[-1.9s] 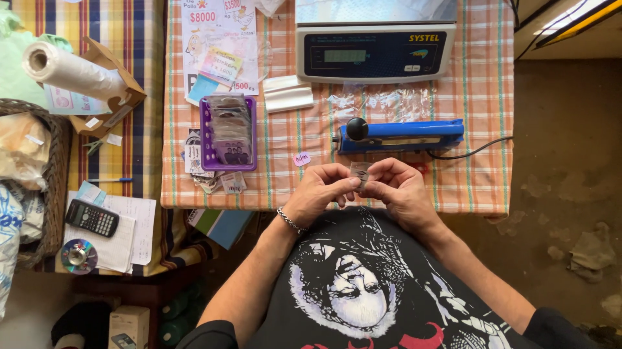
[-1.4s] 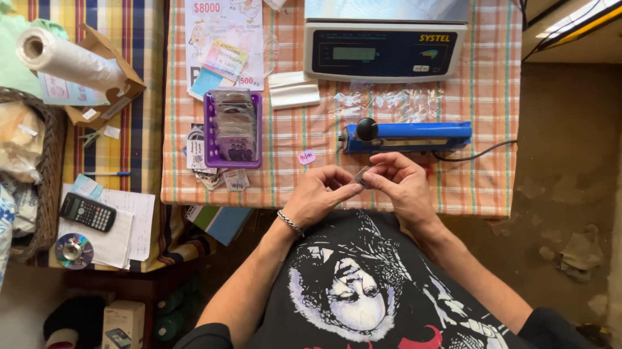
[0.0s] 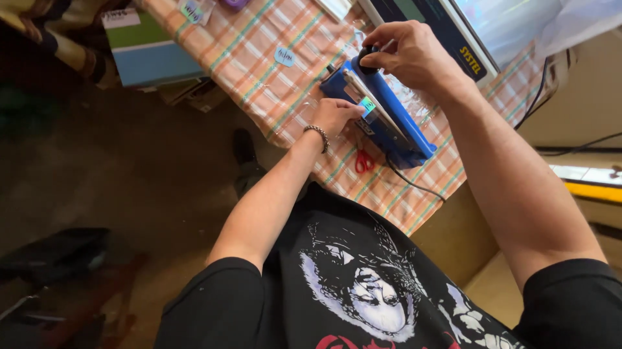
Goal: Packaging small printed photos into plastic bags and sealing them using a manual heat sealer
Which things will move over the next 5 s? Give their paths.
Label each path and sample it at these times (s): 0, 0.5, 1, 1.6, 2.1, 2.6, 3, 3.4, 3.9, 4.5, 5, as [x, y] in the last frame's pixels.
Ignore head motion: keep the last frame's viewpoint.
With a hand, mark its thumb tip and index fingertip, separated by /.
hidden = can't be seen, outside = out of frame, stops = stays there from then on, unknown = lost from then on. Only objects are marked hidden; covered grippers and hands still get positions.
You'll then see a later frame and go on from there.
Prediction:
small handwritten label in clear bag: [366, 107] [367, 108] [367, 110] [368, 112] [350, 131] [329, 153] [334, 157] [331, 156] [353, 115] [368, 106] [367, 107]
left hand: [365, 108]/[361, 116] [365, 110]/[361, 115] [365, 111]/[361, 115] [363, 106]/[364, 110] [350, 132]/[351, 136] [329, 157]/[320, 144] [333, 162]/[326, 147] [328, 150]/[328, 143] [345, 116]/[343, 115] [362, 104]/[356, 103] [364, 103]/[362, 106]
right hand: [364, 60]/[363, 50] [351, 60]/[350, 53] [350, 61]/[351, 55] [350, 60]/[353, 55] [351, 61]/[353, 55] [389, 75]/[383, 71] [376, 93]/[378, 95] [415, 89]/[410, 86] [397, 53]/[398, 40] [354, 66]/[354, 53] [350, 66]/[351, 57]

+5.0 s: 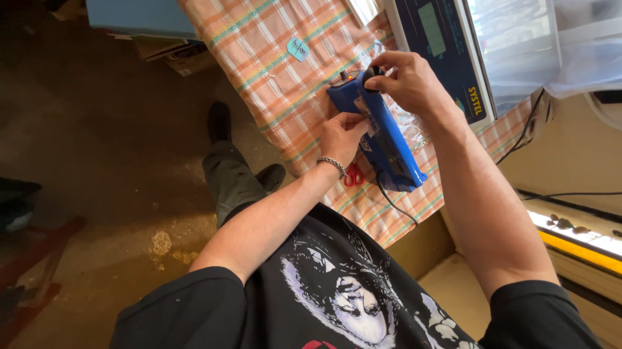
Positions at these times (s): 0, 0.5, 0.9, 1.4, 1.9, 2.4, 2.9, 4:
small handwritten label in clear bag: [371, 126] [371, 128] [358, 148] [307, 171] [309, 185] [302, 181] [285, 150] outside
left hand: [369, 122]/[366, 124] [366, 125]/[367, 132] [354, 150]/[355, 157] [296, 171]/[297, 174] [299, 185]/[301, 189] [290, 181]/[292, 188] [274, 150]/[272, 153] outside
right hand: [368, 84]/[370, 73] [366, 84]/[368, 79] [367, 84]/[370, 79] [417, 77]/[408, 66] [402, 111]/[405, 109] [435, 122]/[431, 116] [457, 114]/[463, 104] [281, 132]/[288, 107]

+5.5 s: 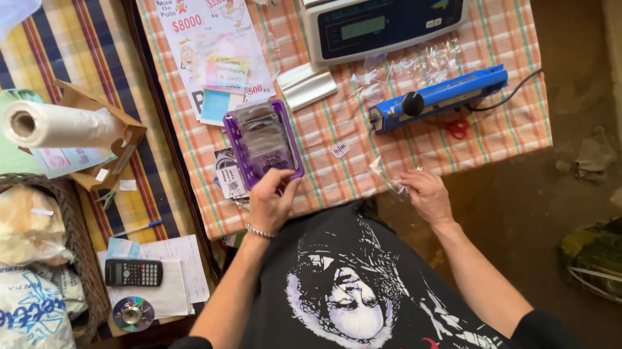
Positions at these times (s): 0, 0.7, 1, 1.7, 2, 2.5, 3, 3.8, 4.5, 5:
empty clear plastic bag: [389, 176] [340, 101] [308, 86] stops
left hand: [300, 179]/[295, 174] [262, 167]/[257, 163] [267, 171]/[262, 160] [258, 160]/[261, 163] [263, 169]/[264, 172] [263, 161]/[259, 154] [262, 161]/[262, 163] [267, 153]/[270, 116] [261, 137]/[273, 110] [261, 145]/[261, 147]
right hand: [401, 185]/[399, 184] [334, 114]/[329, 101] [321, 103]/[329, 73] [357, 184]/[354, 172] [289, 180]/[282, 157] [282, 159]/[280, 147] [285, 184]/[281, 178] [295, 174]/[287, 176] [310, 168]/[292, 163] [291, 149]/[284, 147]

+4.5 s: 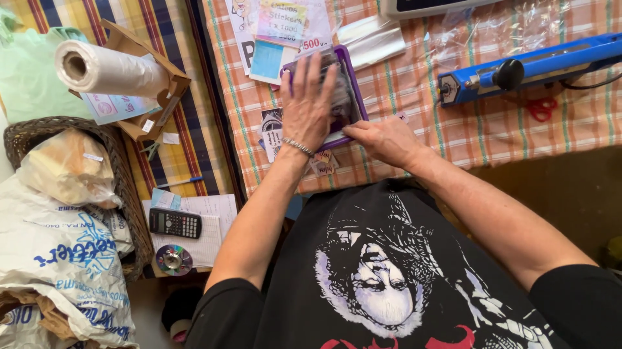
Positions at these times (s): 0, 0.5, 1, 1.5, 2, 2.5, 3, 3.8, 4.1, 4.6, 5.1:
bagged black-and-white portrait photo: hidden hidden [324, 112] [317, 120] [327, 112] [330, 118] [334, 124] [392, 123] [443, 112] [504, 88] [512, 83]
left hand: [314, 99]/[332, 68] [316, 109]/[316, 111] [313, 122]/[319, 122] [315, 118]/[314, 114] [312, 117]/[307, 114] [324, 124]/[321, 120] [332, 130]/[329, 130] [384, 128]/[383, 138] [440, 121]/[440, 127] [498, 95]/[500, 103] [509, 89]/[507, 95]
right hand: [365, 138]/[346, 132] [348, 115]/[341, 113] [344, 103]/[342, 106] [334, 127]/[332, 113] [346, 108]/[347, 104] [349, 116]/[347, 99] [354, 125]/[352, 100] [514, 30]/[534, 10] [610, 31]/outside [567, 71]/[557, 54] [498, 86]/[484, 76]

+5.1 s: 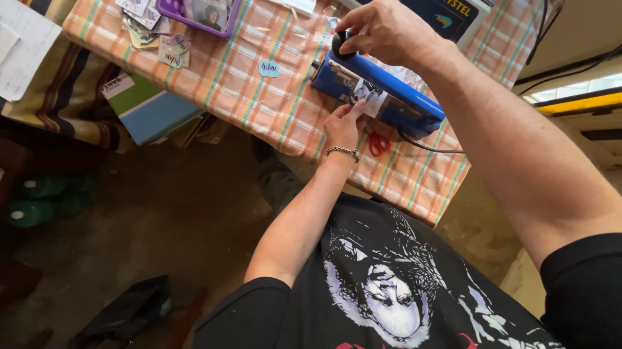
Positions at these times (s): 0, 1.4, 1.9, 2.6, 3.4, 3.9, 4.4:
blue heat sealer arm with black knob: [387, 80] [373, 77] [377, 81] [392, 83] stops
bagged black-and-white portrait photo: [368, 98] [369, 102] [361, 146] [274, 170] [279, 163] stops
left hand: [364, 101]/[361, 108] [357, 97]/[358, 107] [349, 147]/[348, 158] [265, 176]/[268, 182] [271, 169]/[272, 175] stops
right hand: [340, 49]/[336, 36] [332, 55]/[334, 49] [332, 55]/[333, 43] [377, 72]/[365, 70] [393, 80]/[383, 74] [385, 79]/[385, 81] [402, 41]/[391, 37]

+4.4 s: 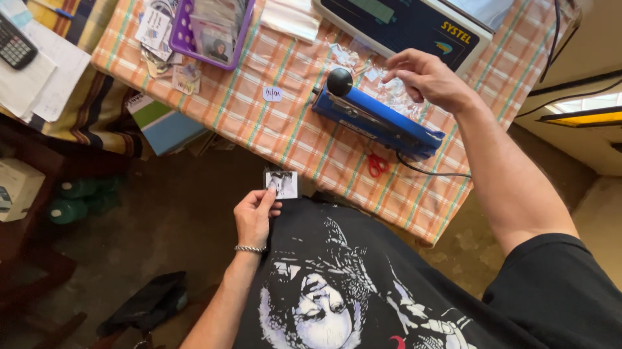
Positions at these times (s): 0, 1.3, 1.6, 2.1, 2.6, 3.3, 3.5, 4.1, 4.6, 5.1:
bagged black-and-white portrait photo: [282, 184] [301, 186] [321, 192] [331, 181] [327, 182] [312, 159] [303, 163] [300, 214] [303, 198] [306, 187]
left hand: [273, 189]/[274, 196] [291, 190]/[289, 190] [315, 185]/[312, 176] [331, 193]/[325, 197] [321, 190]/[318, 190] [294, 160]/[289, 162] [285, 164]/[280, 165] [294, 202]/[294, 196] [297, 187]/[297, 181] [296, 173]/[299, 167]
right hand: [397, 74]/[386, 69] [389, 150]/[384, 142] [326, 191]/[326, 178] [345, 178]/[343, 174] [340, 196]/[338, 196] [317, 175]/[314, 179] [305, 183]/[302, 187] [282, 293]/[267, 296] [285, 261]/[276, 265] [330, 233]/[330, 236]

